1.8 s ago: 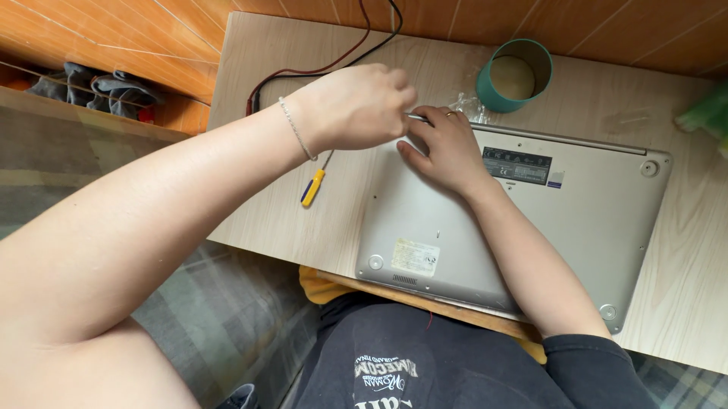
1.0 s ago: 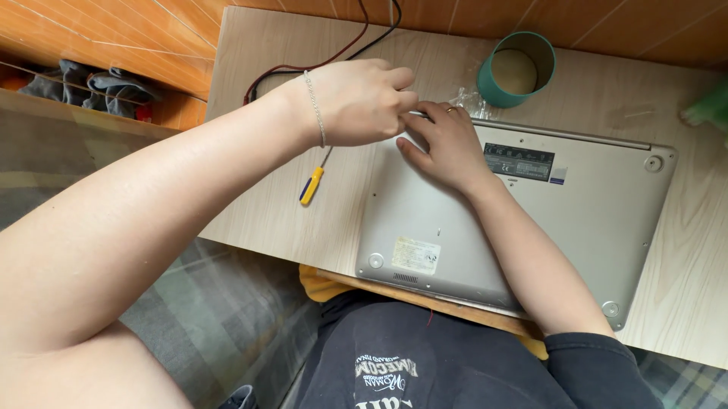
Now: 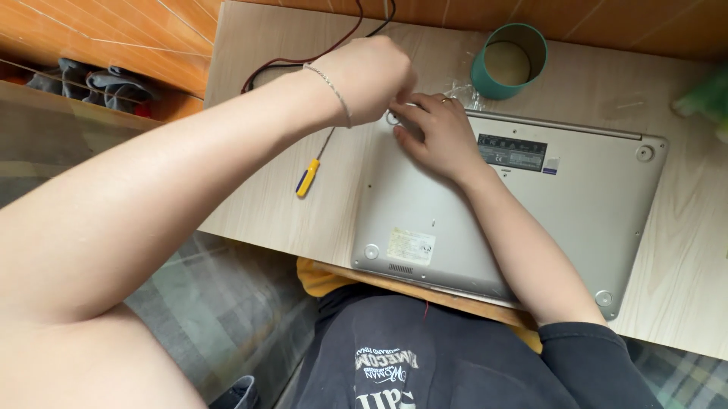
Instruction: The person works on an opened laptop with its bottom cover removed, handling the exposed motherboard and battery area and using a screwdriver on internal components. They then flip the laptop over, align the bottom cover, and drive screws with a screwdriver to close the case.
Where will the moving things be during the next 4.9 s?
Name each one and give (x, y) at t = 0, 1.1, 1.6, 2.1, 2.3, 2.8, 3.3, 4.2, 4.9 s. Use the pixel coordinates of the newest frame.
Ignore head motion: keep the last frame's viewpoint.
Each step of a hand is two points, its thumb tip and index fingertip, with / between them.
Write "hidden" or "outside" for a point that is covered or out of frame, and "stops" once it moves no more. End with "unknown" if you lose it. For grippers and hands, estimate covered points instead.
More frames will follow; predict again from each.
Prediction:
yellow and red screwdriver: hidden hidden hidden hidden (377, 102) (321, 103) (240, 104) (246, 162) (449, 154)
teal round tin: (508, 61) (508, 61) (508, 61) (508, 61) (508, 61) (508, 61) (508, 61) (524, 76) (534, 159)
left hand: (387, 99)/(392, 99) (382, 90)/(390, 83) (357, 87)/(360, 90) (379, 100)/(373, 88) (349, 88)/(354, 85) (366, 100)/(355, 104) (244, 106)/(233, 95) (267, 190)/(249, 171) (434, 166)/(429, 151)
right hand: (398, 133)/(393, 109) (397, 134)/(392, 109) (397, 134)/(392, 112) (399, 134)/(394, 113) (398, 131)/(393, 110) (398, 135)/(398, 119) (389, 138)/(386, 108) (499, 102)/(571, 38) (503, 185)/(566, 130)

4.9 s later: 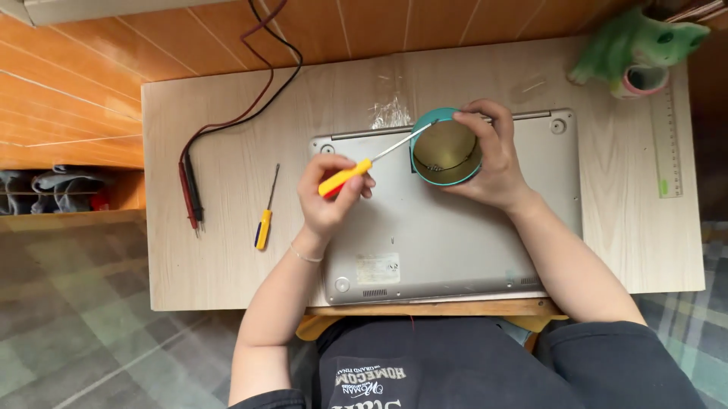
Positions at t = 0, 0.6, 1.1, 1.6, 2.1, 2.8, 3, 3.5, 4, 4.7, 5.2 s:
yellow and red screwdriver: (370, 162) (393, 186) (399, 184) (406, 179) (380, 178) (341, 150) (329, 146) (285, 241) (291, 271) (281, 309) (282, 300)
teal round tin: (445, 147) (449, 138) (444, 136) (435, 141) (432, 146) (453, 61) stops
silver laptop: (448, 209) (448, 209) (448, 209) (448, 209) (448, 209) (448, 209) (448, 209) (448, 209) (448, 209) (448, 209) (446, 191)
tiny black screw: hidden hidden hidden hidden (434, 156) (398, 118) (389, 112) (340, 209) (335, 236) (330, 279) (331, 274)
left hand: (359, 177)/(352, 165) (390, 222)/(377, 188) (398, 218)/(382, 188) (407, 211)/(391, 182) (363, 198)/(357, 176) (313, 168)/(318, 152) (295, 166)/(304, 150) (246, 259)/(262, 247) (262, 287)/(274, 280) (241, 323)/(259, 317) (241, 310)/(262, 307)
right hand: (432, 176)/(458, 115) (428, 170)/(469, 118) (424, 168)/(458, 116) (420, 171)/(442, 117) (422, 176)/(440, 115) (433, 89)/(485, 20) (430, 97)/(487, 27) (354, 203)/(343, 185) (356, 204)/(345, 192) (369, 302)/(332, 253) (391, 292)/(375, 258)

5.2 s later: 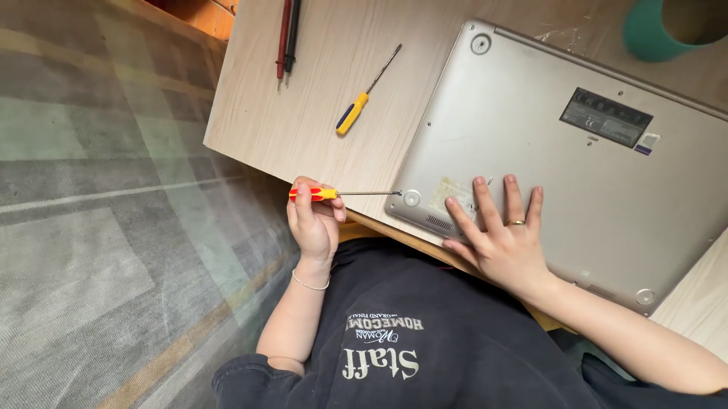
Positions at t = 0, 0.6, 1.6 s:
silver laptop: (569, 167) (580, 143) (575, 147)
left hand: (298, 185)/(317, 192) (306, 181)/(320, 187) (313, 175)/(326, 182)
right hand: (445, 240)/(450, 199) (453, 212)/(448, 178) (419, 211)/(400, 180)

